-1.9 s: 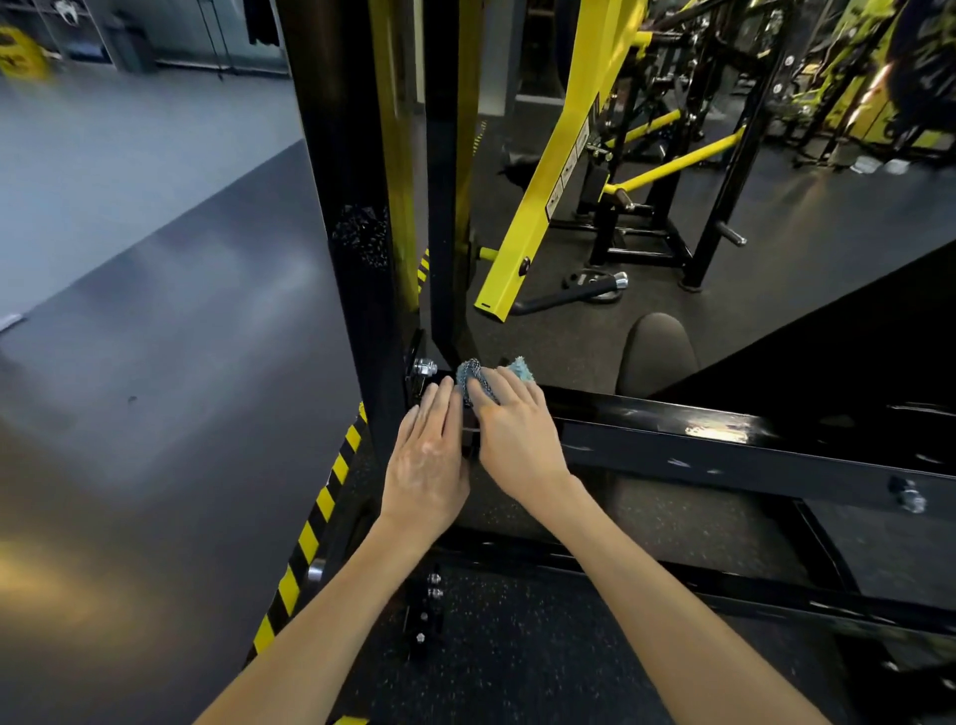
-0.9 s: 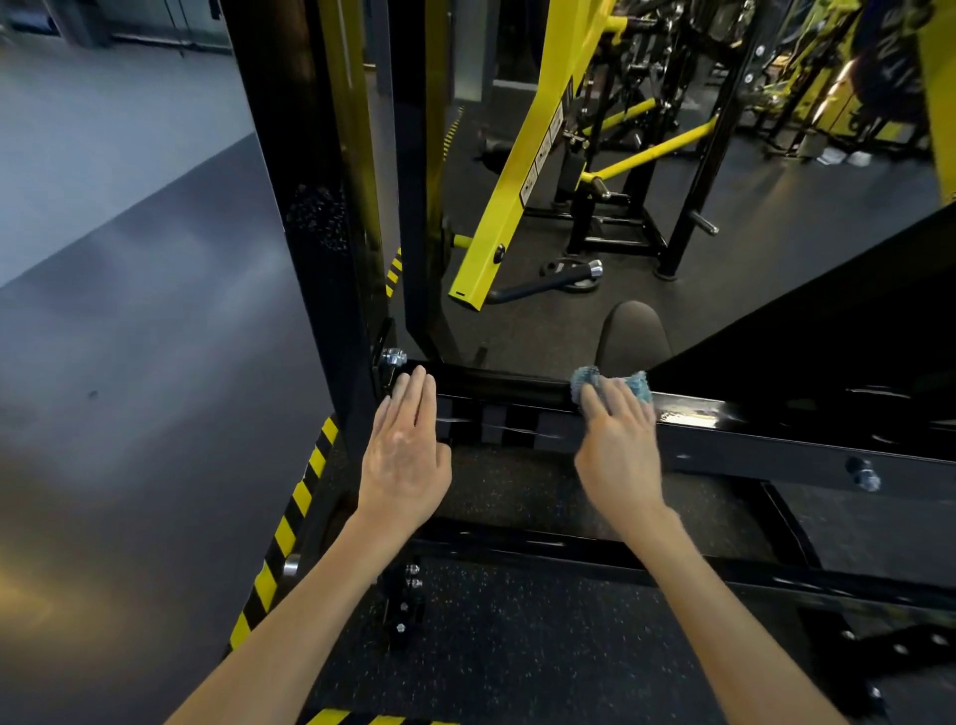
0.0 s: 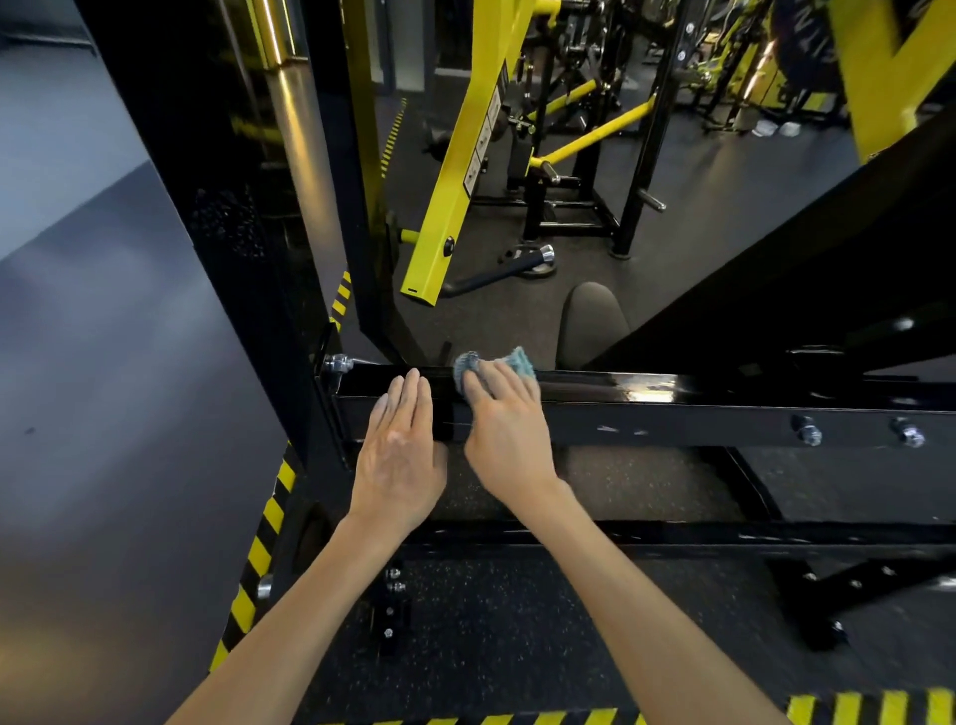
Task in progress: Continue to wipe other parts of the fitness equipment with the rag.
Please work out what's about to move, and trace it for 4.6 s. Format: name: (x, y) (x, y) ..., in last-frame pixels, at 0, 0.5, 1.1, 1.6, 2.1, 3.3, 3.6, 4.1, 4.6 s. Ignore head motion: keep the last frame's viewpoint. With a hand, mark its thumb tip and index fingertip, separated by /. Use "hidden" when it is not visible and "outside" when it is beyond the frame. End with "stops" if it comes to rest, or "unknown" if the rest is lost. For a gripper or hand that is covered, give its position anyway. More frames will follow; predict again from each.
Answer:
blue-green mesh cleaning rag: (494, 369) (586, 375) (633, 382) (603, 376) (677, 378) (744, 383) (678, 381) (872, 386) (867, 389)
left hand: (425, 446)/(416, 380) (439, 431)/(425, 372) (445, 442)/(425, 382) (523, 425)/(507, 365) (607, 427)/(592, 367) (601, 440)/(587, 384) (610, 442)/(594, 384) (747, 430)/(726, 375) (741, 440)/(719, 387)
right hand: (482, 419)/(474, 380) (576, 416)/(561, 388) (621, 421)/(611, 395) (595, 421)/(580, 382) (659, 425)/(645, 379) (731, 449)/(716, 398) (677, 453)/(661, 392) (873, 444)/(849, 404) (868, 458)/(852, 403)

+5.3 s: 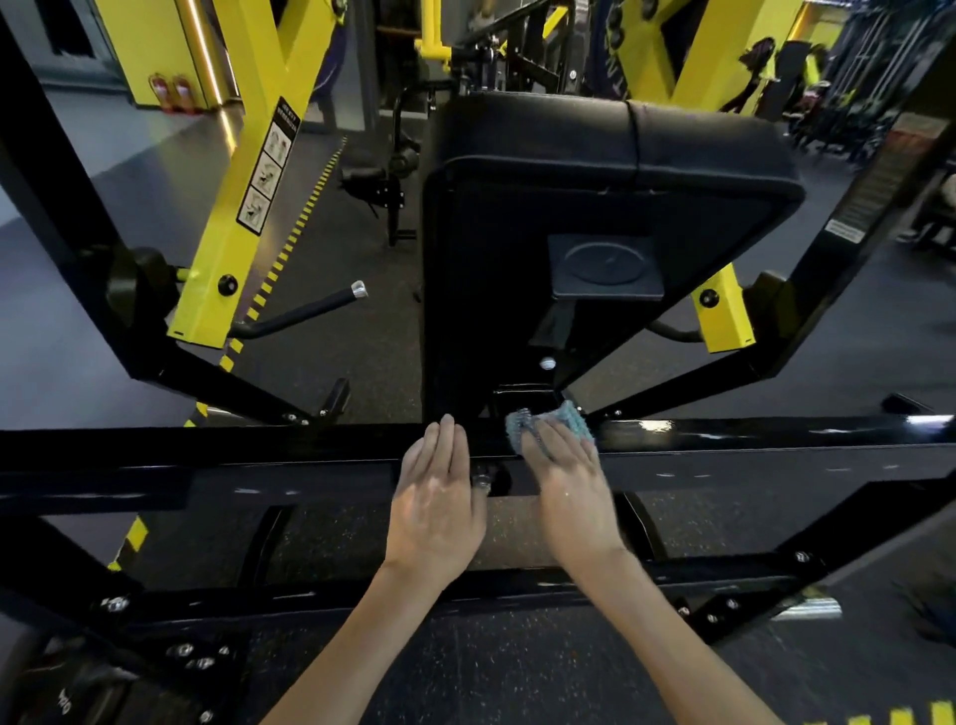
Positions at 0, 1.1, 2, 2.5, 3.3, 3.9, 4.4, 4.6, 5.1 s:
blue-green mesh cleaning rag: (548, 426) (633, 430) (713, 427) (796, 427) (728, 426) (868, 424) (875, 422) (903, 421) (866, 421)
left hand: (470, 492)/(447, 433) (539, 488)/(510, 437) (647, 479)/(632, 427) (650, 480)/(637, 425) (698, 477)/(667, 434) (771, 454)/(747, 401) (781, 469)/(743, 429) (789, 471)/(753, 425) (820, 465)/(764, 431)
right hand: (545, 493)/(532, 441) (617, 487)/(605, 442) (694, 485)/(686, 437) (787, 492)/(778, 438) (708, 480)/(702, 440) (860, 480)/(844, 434) (882, 478)/(855, 432) (896, 482)/(874, 436) (869, 481)/(845, 435)

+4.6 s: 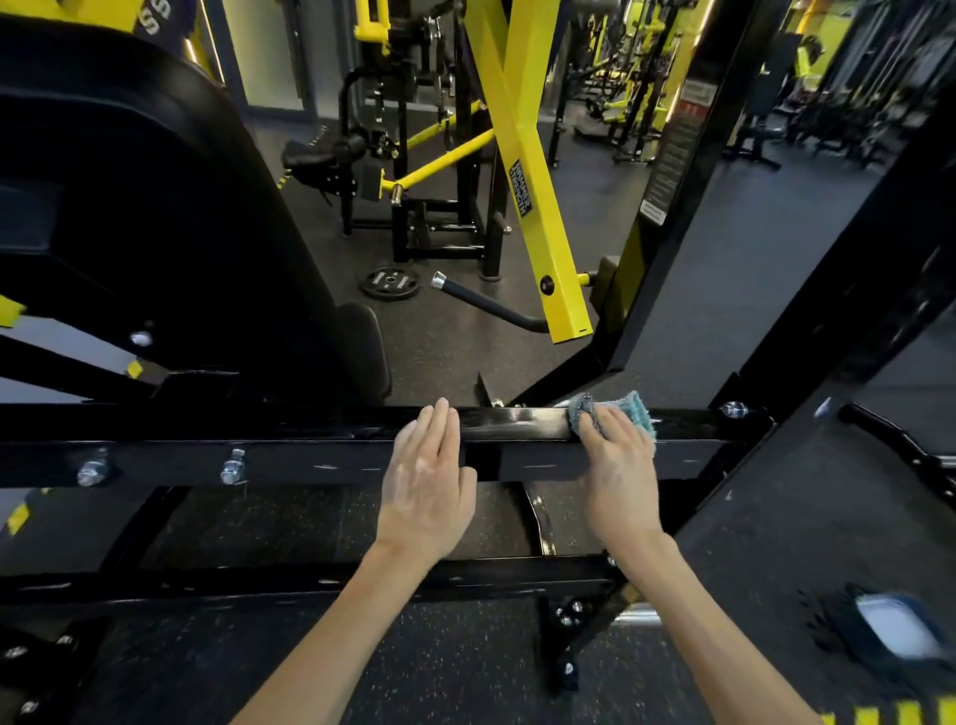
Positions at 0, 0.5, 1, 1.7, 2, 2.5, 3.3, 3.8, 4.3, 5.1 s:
blue-green mesh cleaning rag: (612, 416) (577, 415) (637, 418) (598, 426) (632, 380) (645, 409) (572, 414) (528, 415) (541, 416) (426, 413)
left hand: (459, 466)/(441, 415) (486, 460)/(461, 422) (571, 456)/(559, 399) (601, 398)/(616, 395) (630, 377)/(622, 351) (626, 484)/(657, 425) (549, 487)/(580, 422) (514, 462)/(539, 397) (512, 477)/(543, 413) (416, 478)/(437, 416)
right hand: (598, 482)/(583, 431) (572, 480)/(549, 429) (616, 472)/(602, 431) (620, 430)/(615, 377) (704, 426)/(681, 407) (700, 465)/(681, 417) (663, 485)/(659, 426) (655, 486)/(639, 424) (608, 485)/(607, 420) (515, 489)/(513, 423)

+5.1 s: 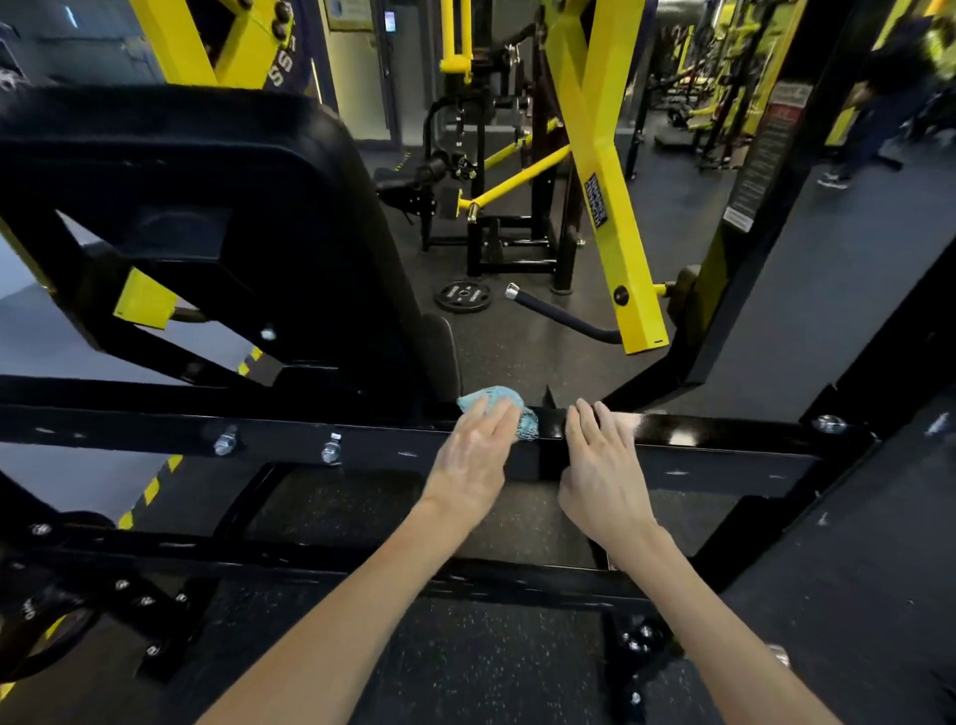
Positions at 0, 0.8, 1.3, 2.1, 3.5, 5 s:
blue-green mesh cleaning rag: (499, 411) (445, 409) (345, 404) (316, 404) (134, 422) outside
left hand: (488, 472)/(509, 415) (443, 452)/(466, 424) (329, 448)/(350, 408) (296, 436)/(325, 390) (115, 413)/(116, 374) outside
right hand: (583, 491)/(583, 426) (571, 495)/(576, 424) (574, 490)/(577, 424) (575, 496)/(580, 425) (150, 371)/(151, 379) outside

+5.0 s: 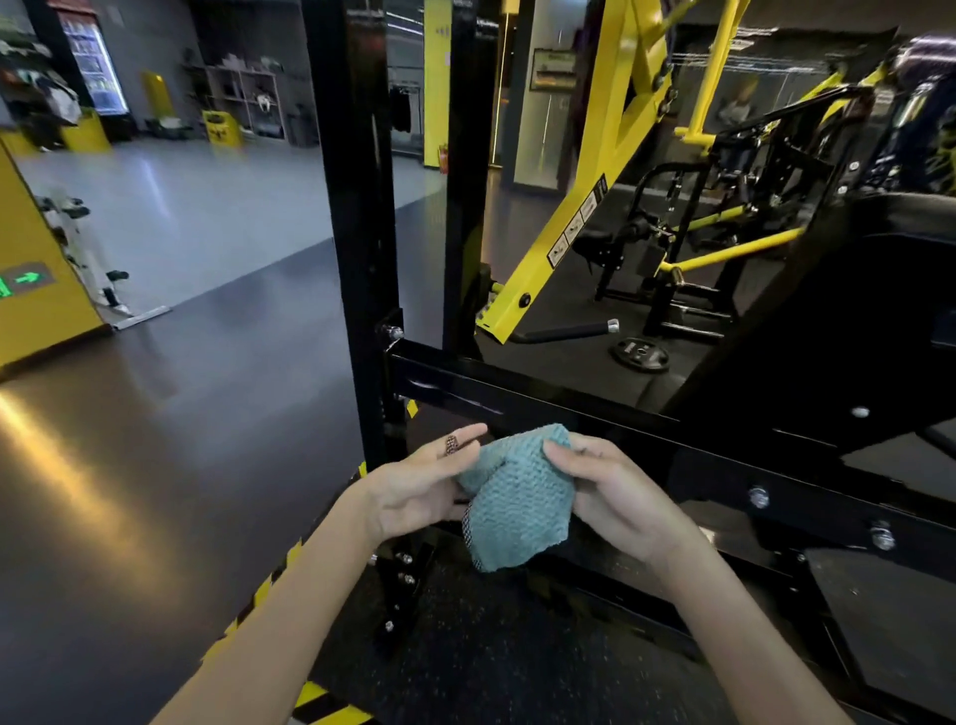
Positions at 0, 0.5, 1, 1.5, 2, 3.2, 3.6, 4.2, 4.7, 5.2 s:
blue-green mesh cleaning rag: (517, 495) (502, 462) (488, 433) (455, 428) (425, 374) (461, 399) (420, 386) (493, 379) (480, 384) (507, 394)
left hand: (497, 448)/(496, 430) (490, 463)/(468, 382) (475, 420)/(473, 422) (425, 406)/(427, 400) (379, 385)/(381, 331) (366, 400)/(381, 349) (373, 404)/(381, 347) (387, 411)/(396, 352) (409, 412)/(418, 355) (438, 412)/(447, 352)
right hand: (541, 448)/(511, 448) (520, 424)/(506, 407) (499, 424)/(505, 430) (456, 416)/(450, 411) (418, 398)/(412, 364) (474, 426)/(450, 390) (420, 417)/(402, 381) (462, 396)/(488, 354) (461, 399)/(484, 359) (489, 401)/(515, 363)

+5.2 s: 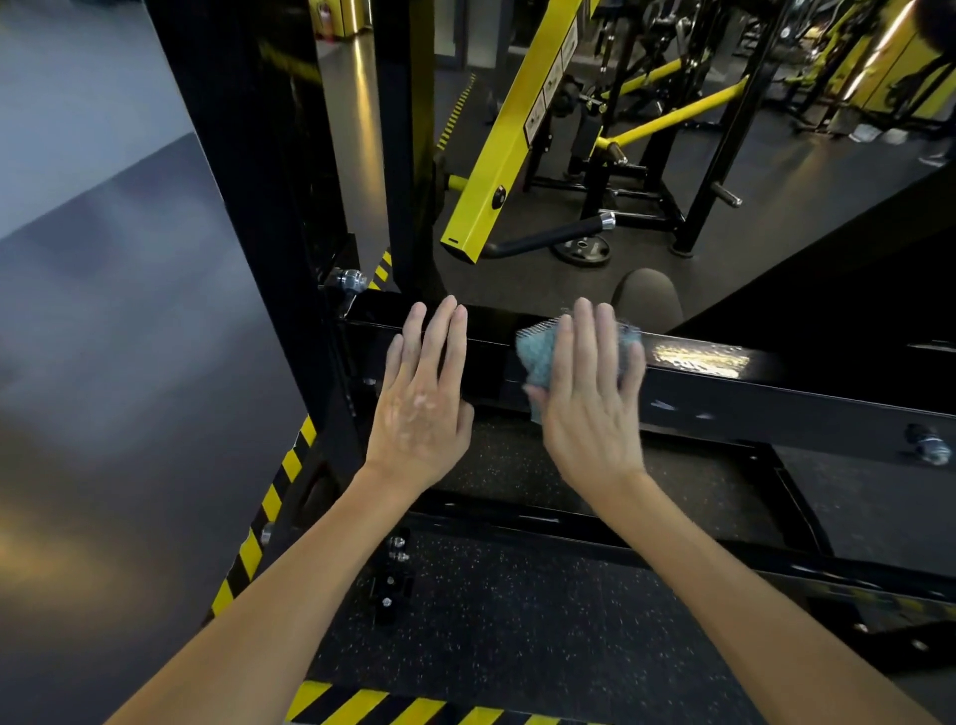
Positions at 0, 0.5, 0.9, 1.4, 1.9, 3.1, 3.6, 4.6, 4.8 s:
blue-green mesh cleaning rag: (568, 359) (588, 363) (572, 359) (641, 373) (661, 369) (755, 389) (858, 409) (818, 396) (897, 406)
left hand: (449, 399)/(453, 302) (435, 401)/(450, 307) (463, 405)/(458, 311) (553, 423)/(562, 329) (590, 434)/(604, 345) (653, 431)/(658, 348) (648, 440)/(658, 351) (752, 470)/(766, 372) (799, 476)/(819, 378)
right hand: (534, 372)/(578, 307) (557, 379)/(597, 319) (545, 382)/(579, 313) (634, 399)/(638, 343) (631, 392)/(650, 329) (712, 416)/(770, 358) (826, 424)/(872, 363) (800, 418)/(826, 351) (891, 428)/(919, 361)

